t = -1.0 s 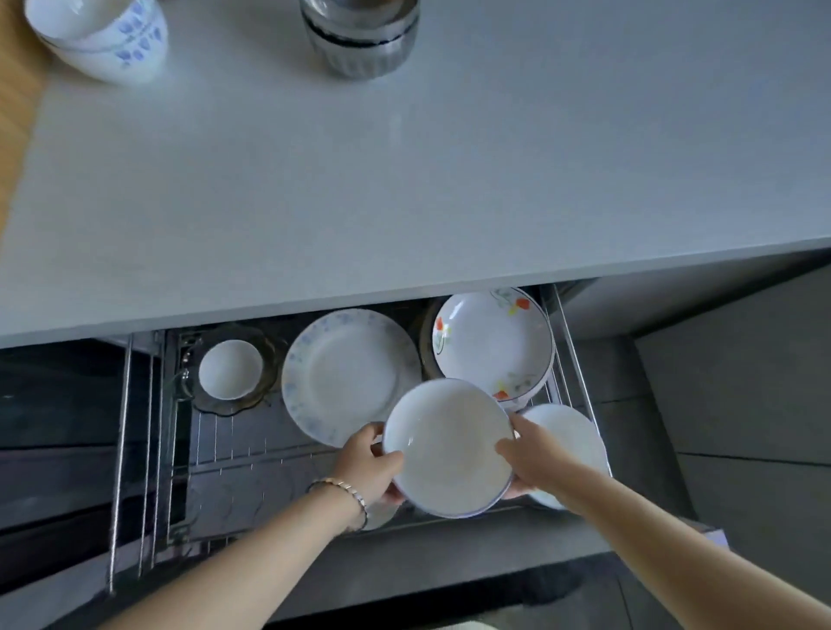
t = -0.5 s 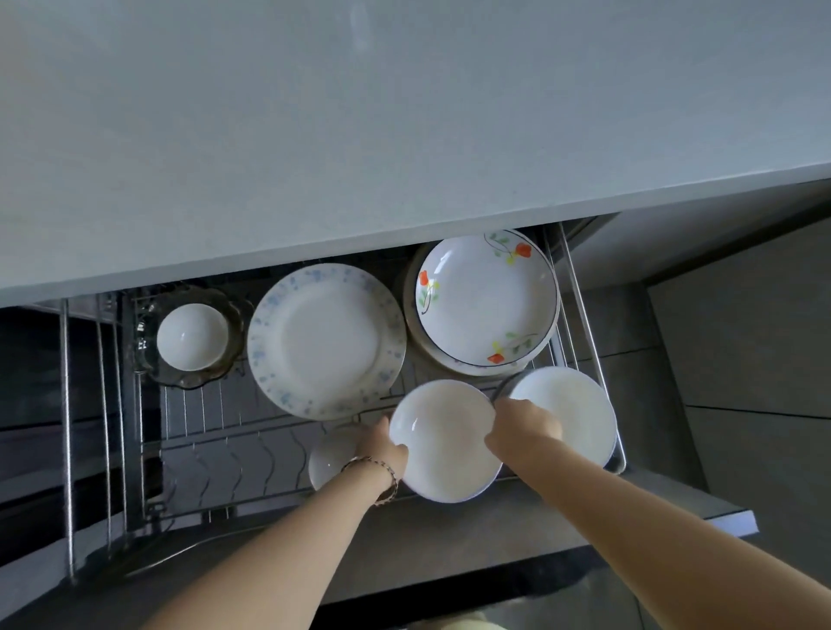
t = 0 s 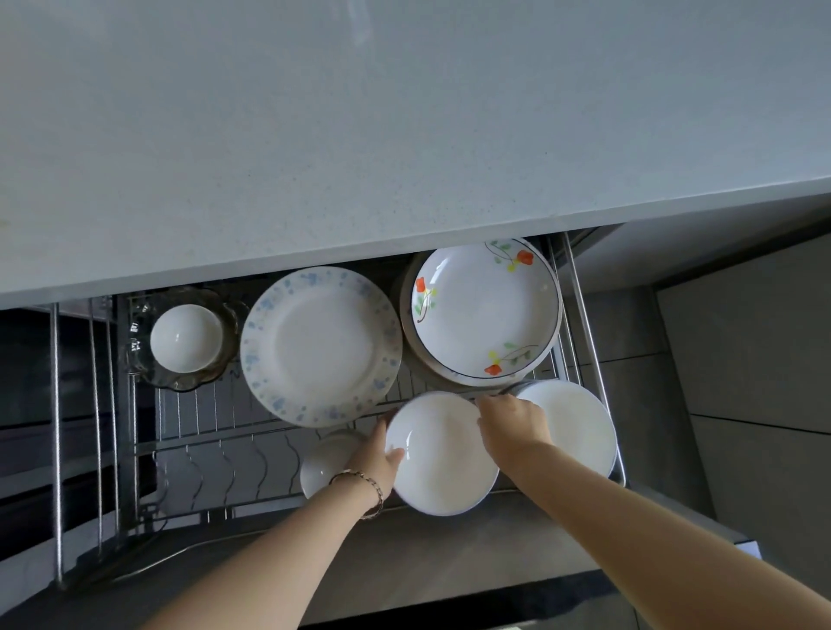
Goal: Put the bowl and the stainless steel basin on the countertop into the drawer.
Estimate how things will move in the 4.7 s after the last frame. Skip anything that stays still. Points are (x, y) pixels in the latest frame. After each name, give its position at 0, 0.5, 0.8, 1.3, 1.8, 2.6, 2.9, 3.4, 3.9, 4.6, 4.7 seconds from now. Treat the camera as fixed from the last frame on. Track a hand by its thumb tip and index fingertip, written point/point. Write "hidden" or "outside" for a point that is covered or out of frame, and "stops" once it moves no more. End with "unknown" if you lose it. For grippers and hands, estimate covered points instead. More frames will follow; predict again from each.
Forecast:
stack of stainless steel basins: outside outside outside outside (140, 112) (190, 460) (185, 463) (157, 466) (34, 475) stops
left hand: (401, 447)/(391, 415) (272, 193)/(280, 193) outside (95, 32)/(120, 27) (11, 132)/(38, 110) (136, 479)/(141, 453) (141, 476)/(139, 467) (118, 461)/(105, 440) outside outside outside
right hand: (490, 414)/(484, 406) (380, 202)/(374, 207) outside outside (235, 142)/(204, 132) (230, 456)/(241, 436) (219, 461)/(242, 440) (193, 448)/(236, 432) outside outside outside

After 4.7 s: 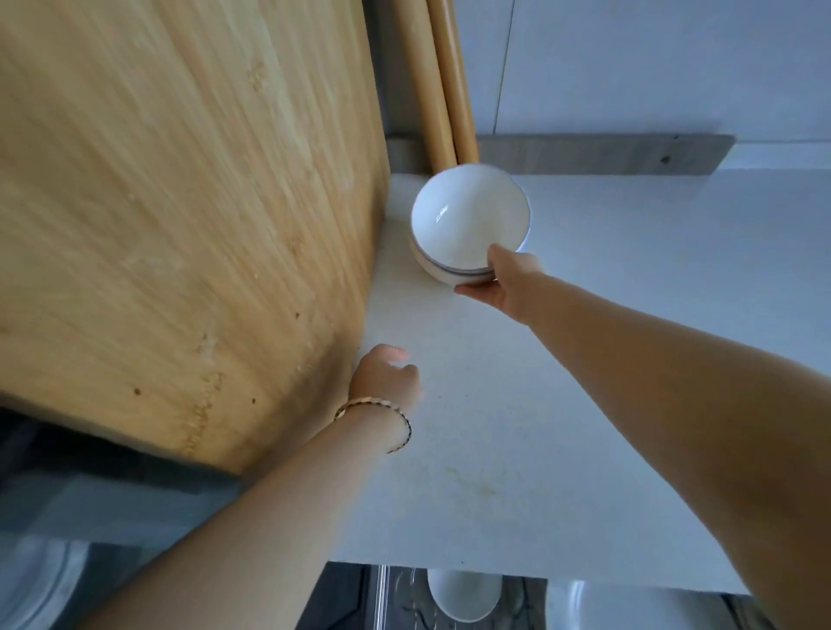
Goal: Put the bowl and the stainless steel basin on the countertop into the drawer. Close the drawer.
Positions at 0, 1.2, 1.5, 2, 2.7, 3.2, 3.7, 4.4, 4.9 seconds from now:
stacked white bowls with blue flowers: (470, 223) outside outside outside outside outside outside stops
dish drawer with wire rack: (545, 604) (545, 604) (545, 604) (545, 604) (545, 604) (545, 604) (545, 604) outside outside
left hand: (404, 370)/(408, 356) outside outside outside outside outside outside outside outside
right hand: (483, 259)/(484, 257) outside outside outside outside outside outside outside outside

